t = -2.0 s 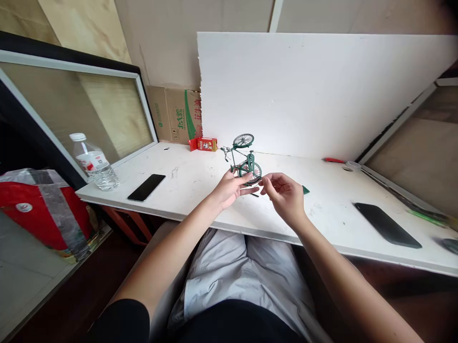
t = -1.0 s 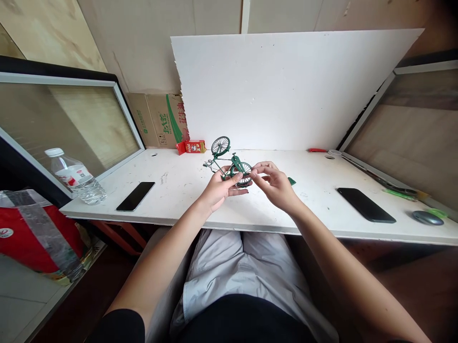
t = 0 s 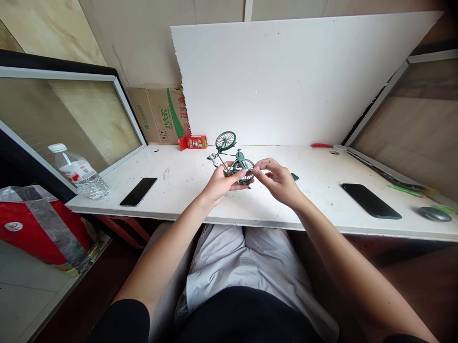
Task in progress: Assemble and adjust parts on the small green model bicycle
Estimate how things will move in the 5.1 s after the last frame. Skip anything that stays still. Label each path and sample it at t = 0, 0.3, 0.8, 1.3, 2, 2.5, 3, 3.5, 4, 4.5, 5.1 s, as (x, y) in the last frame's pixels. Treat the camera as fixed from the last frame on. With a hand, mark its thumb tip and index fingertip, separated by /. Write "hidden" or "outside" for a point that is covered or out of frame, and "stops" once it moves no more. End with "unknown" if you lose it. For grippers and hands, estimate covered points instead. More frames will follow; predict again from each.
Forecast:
small green model bicycle: (233, 159) (233, 159) (233, 160) (232, 160) (232, 159) (233, 160) (233, 159) (196, 150) (179, 150) (172, 151) (172, 153)
left hand: (248, 170)/(243, 166) (248, 170)/(243, 166) (250, 171)/(243, 167) (255, 182)/(243, 167) (255, 182)/(242, 167) (254, 182)/(242, 168) (253, 182)/(242, 167) (219, 164)/(210, 158) (199, 161)/(190, 155) (193, 162)/(184, 156) (191, 163)/(182, 158)
right hand: (255, 171)/(253, 174) (254, 170)/(254, 174) (254, 170)/(254, 175) (253, 171)/(253, 173) (260, 165)/(251, 172) (252, 174)/(251, 171) (252, 174)/(253, 171) (248, 186)/(244, 184) (211, 175)/(209, 174) (204, 172)/(205, 173) (204, 171)/(203, 172)

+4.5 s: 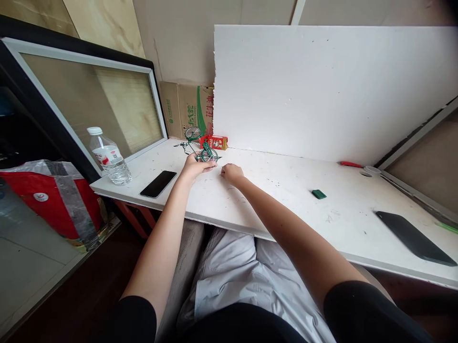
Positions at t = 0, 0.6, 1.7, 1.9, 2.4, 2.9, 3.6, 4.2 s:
small green model bicycle: (199, 149) (198, 151) (217, 155) (242, 160) (263, 171) (264, 172) (266, 175) (264, 179)
left hand: (218, 163)/(209, 156) (216, 164)/(206, 157) (234, 168)/(225, 161) (261, 178)/(250, 169) (286, 192)/(274, 181) (287, 192)/(274, 181) (284, 194)/(272, 180) (280, 191)/(272, 183)
right hand: (223, 174)/(224, 175) (224, 173)/(222, 174) (246, 174)/(245, 177) (275, 176)/(273, 180) (282, 183)/(280, 185) (282, 185)/(280, 185) (282, 192)/(280, 190) (281, 194)/(277, 190)

